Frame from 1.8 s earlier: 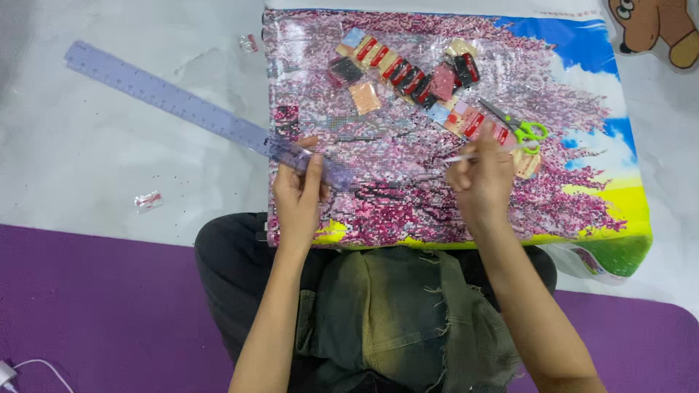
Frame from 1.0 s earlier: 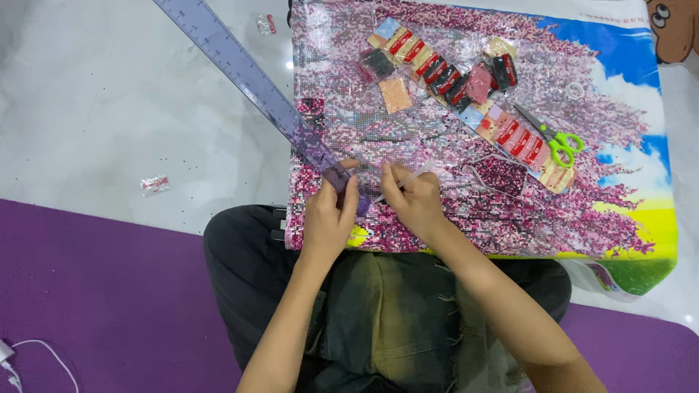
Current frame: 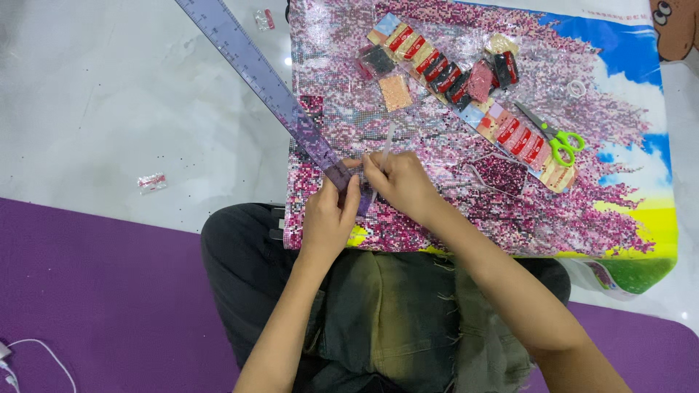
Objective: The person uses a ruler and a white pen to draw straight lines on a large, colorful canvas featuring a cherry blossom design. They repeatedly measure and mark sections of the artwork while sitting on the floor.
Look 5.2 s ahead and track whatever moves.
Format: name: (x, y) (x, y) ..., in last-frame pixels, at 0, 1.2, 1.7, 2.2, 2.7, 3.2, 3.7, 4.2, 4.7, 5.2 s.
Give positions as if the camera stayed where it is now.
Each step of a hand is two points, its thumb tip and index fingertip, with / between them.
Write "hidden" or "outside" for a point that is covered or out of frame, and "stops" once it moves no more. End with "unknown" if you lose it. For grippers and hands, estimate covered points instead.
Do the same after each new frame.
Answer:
translucent purple ruler: (275, 96) (276, 94) (272, 94) (272, 94) (270, 91) (270, 93) (260, 96) (256, 122) (266, 119) (268, 121)
white pen: (383, 162) (391, 165) (397, 170) (388, 178) (392, 176) (384, 183) (383, 182) (615, 174) (579, 168) (569, 166)
left hand: (353, 183)/(358, 170) (353, 183)/(358, 170) (353, 183)/(357, 168) (352, 184)/(359, 170) (352, 185)/(359, 170) (353, 184)/(356, 170) (351, 184)/(354, 171) (330, 174)/(331, 159) (358, 181)/(358, 166) (359, 182)/(360, 167)
right hand: (361, 162)/(378, 187) (371, 161)/(384, 190) (375, 160)/(380, 190) (370, 168)/(383, 192) (372, 166)/(381, 190) (364, 176)/(376, 196) (365, 176)/(374, 193) (603, 138)/(583, 147) (559, 143)/(543, 177) (547, 139)/(531, 174)

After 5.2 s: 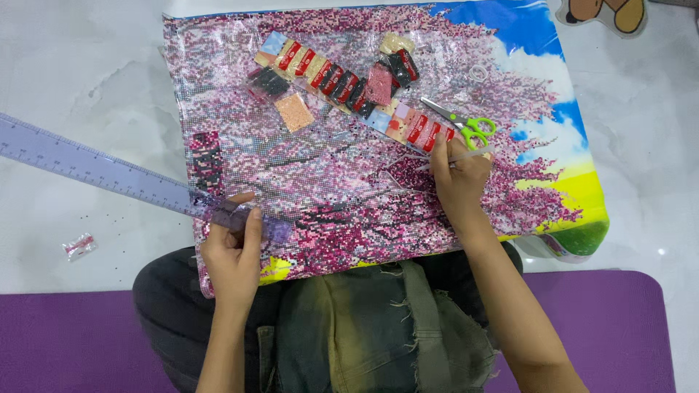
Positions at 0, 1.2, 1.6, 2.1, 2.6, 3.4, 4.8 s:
translucent purple ruler: (126, 179) (120, 179) (119, 180) (119, 180) (104, 176) (107, 176) (122, 143)
white pen: (467, 156) (470, 158) (466, 159) (466, 157) (467, 158) (465, 156) (331, 178)
right hand: (441, 134)/(436, 170) (449, 136)/(447, 168) (445, 136)/(443, 167) (442, 137)/(438, 168) (443, 134)/(439, 166) (441, 135)/(439, 165) (306, 164)/(308, 203)

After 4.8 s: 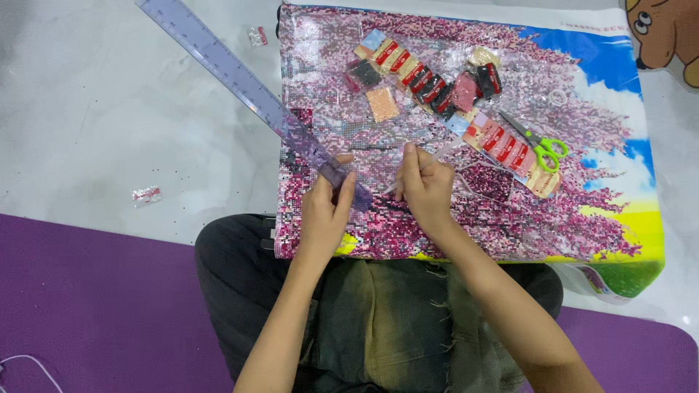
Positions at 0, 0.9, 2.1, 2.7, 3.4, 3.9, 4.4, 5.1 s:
translucent purple ruler: (259, 100) (264, 102) (261, 100) (262, 100) (226, 124) (225, 137) (228, 145) (214, 174)
white pen: (426, 165) (411, 163) (407, 165) (395, 171) (498, 181) (459, 201) (439, 204) (438, 216)
left hand: (351, 181)/(353, 165) (351, 178)/(352, 164) (350, 179)/(350, 161) (348, 178)/(350, 163) (337, 173)/(336, 156) (345, 204)/(345, 187) (343, 206)/(346, 190) (325, 206)/(325, 192)
right hand: (406, 148)/(397, 185) (389, 149)/(387, 181) (389, 145)/(384, 180) (374, 157)/(378, 184) (497, 155)/(470, 185) (440, 179)/(424, 205) (411, 190)/(411, 220) (415, 196)/(410, 219)

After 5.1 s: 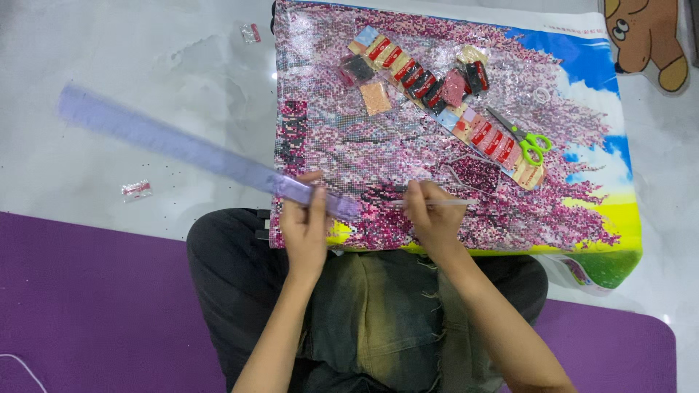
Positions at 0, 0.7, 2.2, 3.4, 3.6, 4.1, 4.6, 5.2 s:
translucent purple ruler: (213, 158) (350, 163) (249, 105) (256, 98) (274, 101) (292, 101) stops
white pen: (430, 203) (516, 301) (526, 171) (411, 182) (397, 185) (392, 187) (387, 190) (387, 178)
left hand: (322, 192)/(322, 179) (372, 261)/(368, 223) (334, 171)/(337, 172) (340, 176)/(345, 171) (339, 178)/(349, 172) stops
right hand: (409, 184)/(404, 207) (500, 268)/(463, 246) (521, 147)/(505, 174) (379, 167)/(380, 197) (376, 171)/(377, 199) (372, 176)/(379, 201) (367, 178)/(377, 204) (366, 170)/(371, 196)

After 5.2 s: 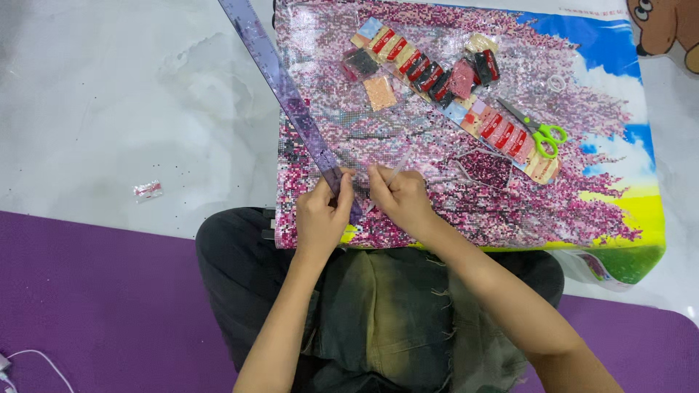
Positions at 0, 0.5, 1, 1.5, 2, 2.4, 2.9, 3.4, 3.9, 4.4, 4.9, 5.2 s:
translucent purple ruler: (292, 102) (290, 99) (280, 91) (282, 115) (283, 117) (267, 98) (292, 101) (298, 104) (299, 103) (298, 102) (298, 101) (282, 100)
white pen: (391, 179) (383, 177) (526, 154) (545, 163) (544, 163) (479, 169) (403, 184) (389, 194) (397, 184) (393, 187) (383, 198) (423, 195)
right hand: (368, 171)/(375, 198) (362, 177)/(370, 200) (526, 126)/(507, 154) (523, 144)/(505, 173) (537, 137)/(509, 165) (469, 143)/(446, 177) (378, 175)/(382, 203) (368, 183)/(379, 207) (376, 174)/(379, 201) (370, 181)/(376, 203) (364, 187)/(378, 208) (389, 185)/(391, 212)

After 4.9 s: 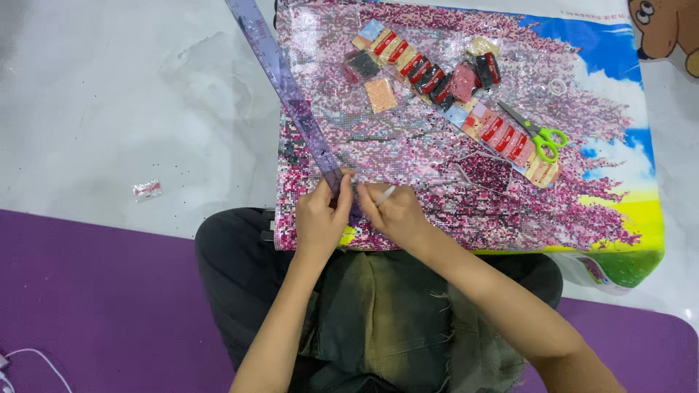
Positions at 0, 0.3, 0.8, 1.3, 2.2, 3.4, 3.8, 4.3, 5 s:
translucent purple ruler: (294, 103) (277, 101) (247, 122) (244, 119) (251, 117) (290, 110) (295, 110) stops
white pen: (379, 201) (419, 198) (574, 163) (545, 167) (565, 161) (398, 193) (391, 195) (377, 215) (379, 208)
left hand: (346, 183)/(352, 179) (341, 179)/(345, 175) (331, 177)/(328, 172) (336, 181)/(335, 176) (341, 180)/(341, 176) (346, 184)/(353, 180) stops
right hand: (360, 189)/(374, 210) (384, 188)/(387, 215) (560, 136)/(529, 163) (516, 145)/(500, 174) (546, 140)/(518, 164) (371, 180)/(374, 211) (369, 186)/(376, 211) (350, 197)/(371, 222) (359, 196)/(375, 218)

